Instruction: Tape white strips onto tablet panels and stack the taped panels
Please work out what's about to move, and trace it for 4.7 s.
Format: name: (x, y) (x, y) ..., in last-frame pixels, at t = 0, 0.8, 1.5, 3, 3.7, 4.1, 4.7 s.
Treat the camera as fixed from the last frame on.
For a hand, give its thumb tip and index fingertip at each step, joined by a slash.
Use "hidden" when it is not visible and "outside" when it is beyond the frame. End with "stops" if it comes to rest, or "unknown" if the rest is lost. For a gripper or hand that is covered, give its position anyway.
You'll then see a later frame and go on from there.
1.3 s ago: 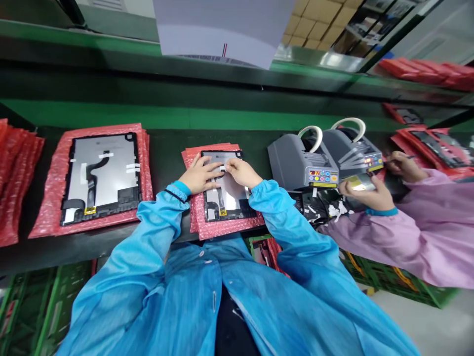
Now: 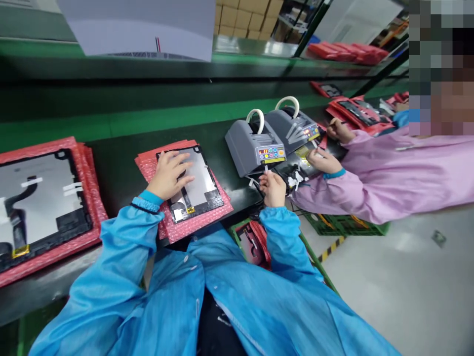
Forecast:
white tape strip: (267, 170) (267, 170) (213, 177) (210, 177) stops
white tape strip: hidden (293, 166) (228, 158) (212, 166) (207, 173) (207, 173) (62, 184)
left hand: (191, 178)/(192, 166) (207, 177)/(206, 171) (207, 175)/(205, 180) (202, 166)/(201, 167) (203, 169)/(201, 176) (203, 172)/(200, 176) (168, 179)/(161, 176)
right hand: (269, 169)/(265, 177) (270, 168)/(283, 172) (219, 174)/(231, 164) (212, 164)/(216, 169) (210, 170)/(212, 172) (209, 172)/(211, 174) (205, 170)/(212, 175)

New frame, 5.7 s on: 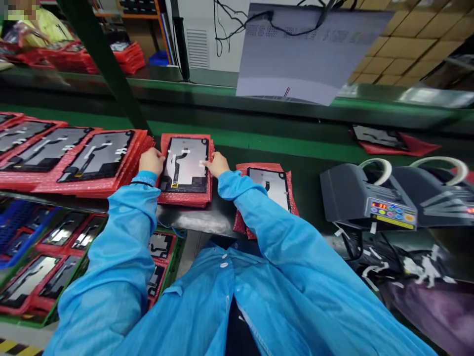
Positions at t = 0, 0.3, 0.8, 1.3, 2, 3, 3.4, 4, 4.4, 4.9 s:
tablet panel with black frame: (270, 190) (270, 190) (270, 190) (271, 199) (268, 200) (268, 197) (273, 197) (273, 197) (273, 197) (268, 199)
white tape strip: (373, 227) (373, 227) (382, 226) (291, 183) (270, 183) stops
white tape strip: hidden hidden hidden hidden hidden (405, 236) (381, 226) (306, 204) (297, 201) (288, 203)
white tape strip: hidden hidden hidden hidden hidden hidden (410, 234) (330, 194) (316, 190) (303, 192)
left hand: (162, 159)/(163, 159) (205, 171)/(206, 162) (220, 188)/(223, 187) (262, 199)/(269, 192) (264, 202)/(269, 192) (270, 191)/(271, 182) (285, 197)/(286, 191) (306, 201)/(298, 204) (294, 198)/(288, 201) (285, 199)/(281, 203)
right hand: (203, 161)/(208, 159) (237, 200)/(239, 199) (386, 226)/(376, 235) (288, 185)/(287, 190) (268, 183)/(270, 184) (408, 237)/(399, 243) (390, 225)/(405, 241) (315, 205)/(333, 202) (304, 199)/(319, 196) (292, 200)/(305, 196)

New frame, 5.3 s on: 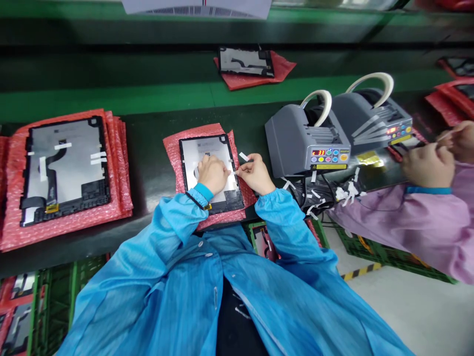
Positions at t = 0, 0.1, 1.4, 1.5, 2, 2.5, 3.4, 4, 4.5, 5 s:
tablet panel with black frame: (211, 174) (211, 174) (211, 174) (210, 173) (211, 174) (212, 176) (213, 180) (63, 160) (55, 182) (55, 182)
tablet panel with black frame: (246, 61) (246, 61) (246, 61) (246, 61) (246, 61) (246, 61) (246, 61) (246, 61) (154, 62) (150, 67)
red bubble wrap bag: (209, 177) (209, 177) (209, 177) (209, 177) (209, 177) (208, 181) (211, 184) (61, 169) (55, 188) (55, 188)
red bubble wrap bag: (255, 70) (255, 70) (255, 70) (255, 70) (255, 70) (255, 70) (255, 70) (255, 70) (165, 70) (148, 79)
white tape strip: (244, 156) (244, 155) (231, 165) (231, 165) (233, 169) (92, 163) stops
left hand: (229, 171)/(225, 176) (228, 172)/(224, 174) (227, 163)/(222, 168) (227, 163)/(222, 168) (227, 165)/(223, 166) (181, 172)/(177, 179) (180, 166)/(177, 172) (0, 162)/outside (15, 204)/(13, 193) (160, 201)/(165, 193)
right hand: (235, 171)/(246, 160) (235, 172)/(246, 160) (235, 165)/(234, 168) (235, 165)/(234, 169) (239, 171)/(232, 170) (239, 168)/(236, 171) (231, 170)/(232, 163) (101, 136)/(89, 119) (174, 88)/(179, 91) (167, 67)/(171, 64)

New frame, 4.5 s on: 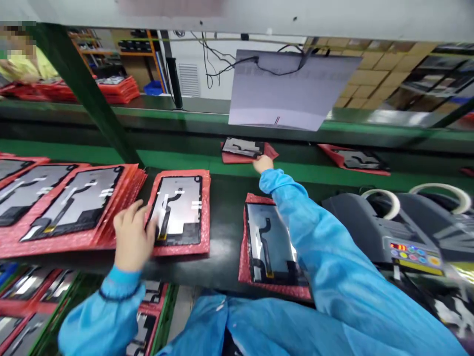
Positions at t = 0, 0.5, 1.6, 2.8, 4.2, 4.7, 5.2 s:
tablet panel with black frame: (243, 147) (235, 148) (302, 227) (272, 236) (272, 238) (270, 233) (273, 237)
tablet panel with black frame: (362, 160) (362, 160) (362, 160) (362, 160) (307, 152) (296, 156) (282, 162)
red bubble wrap bag: (249, 152) (232, 154) (259, 231) (269, 241) stops
red bubble wrap bag: (353, 160) (353, 160) (353, 160) (353, 160) (297, 152) (286, 158) (272, 166)
white tape strip: hidden hidden (410, 280) (354, 249) hidden hidden hidden
left hand: (159, 218)/(159, 211) (242, 246)/(247, 240) (248, 220)/(239, 213) (264, 227)/(269, 225) (265, 238)/(268, 225) (268, 241)/(269, 226) (260, 195)/(254, 193)
right hand: (252, 163)/(254, 164) (247, 149)/(250, 148) (338, 249)/(329, 246) (352, 243)/(348, 250) (313, 163)/(318, 165) unknown

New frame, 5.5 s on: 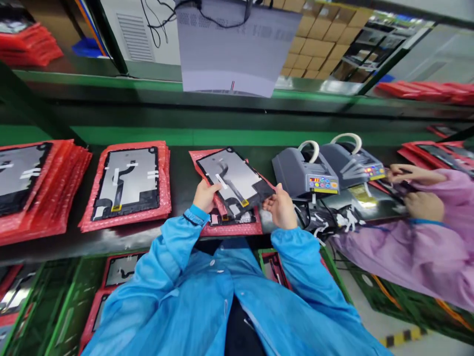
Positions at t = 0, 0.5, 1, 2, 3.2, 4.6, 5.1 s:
tablet panel with black frame: (234, 181) (252, 202) (260, 182) (230, 195) stops
red bubble wrap bag: (228, 182) (228, 193) (227, 196) stops
white tape strip: hidden hidden (317, 202) (314, 195) (225, 178) hidden (230, 178)
white tape strip: hidden hidden hidden hidden hidden (318, 197) (273, 196)
white tape strip: hidden hidden hidden hidden hidden (339, 198) (292, 182)
left hand: (227, 181)/(222, 176) (220, 191)/(220, 193) (212, 200)/(209, 192) (219, 192)/(224, 190) (225, 200)/(228, 187) (235, 185)/(235, 175) (271, 195)/(264, 192)
right hand: (272, 183)/(266, 195) (277, 209)/(278, 212) (288, 201)/(284, 205) (313, 189)/(312, 197) (224, 180)/(228, 183) (325, 195)/(333, 202) (277, 198)/(292, 190)

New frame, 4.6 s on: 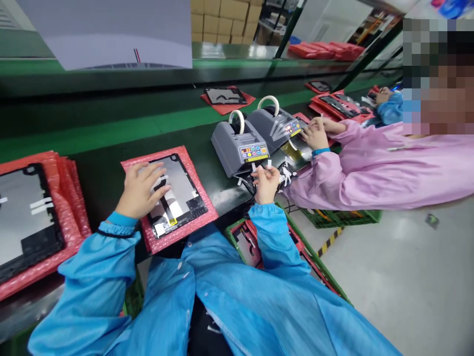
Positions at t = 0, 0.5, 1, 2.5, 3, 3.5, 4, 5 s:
tablet panel with black frame: (169, 194) (169, 192) (169, 192) (169, 192) (169, 192) (169, 193) (169, 193) outside
red bubble wrap bag: (169, 199) (169, 199) (169, 199) (169, 199) (169, 199) (169, 199) (169, 199) outside
white tape strip: (254, 168) (209, 184) (193, 182) (190, 185) (190, 185) (190, 185) (190, 185) hidden
white tape strip: (270, 163) (222, 163) (203, 161) (187, 175) (187, 180) (187, 180) (188, 182) hidden
left hand: (167, 184)/(168, 171) (207, 182)/(202, 181) (190, 181)/(187, 187) (183, 175)/(182, 178) (182, 177)/(182, 184) (184, 178)/(183, 185) (174, 181)/(168, 177) outside
right hand: (258, 164)/(267, 168) (212, 184)/(225, 171) (196, 180)/(207, 168) (187, 176)/(193, 181) (190, 177)/(192, 178) (190, 179)/(193, 181) (189, 178)/(199, 179) (37, 182)/(44, 181)

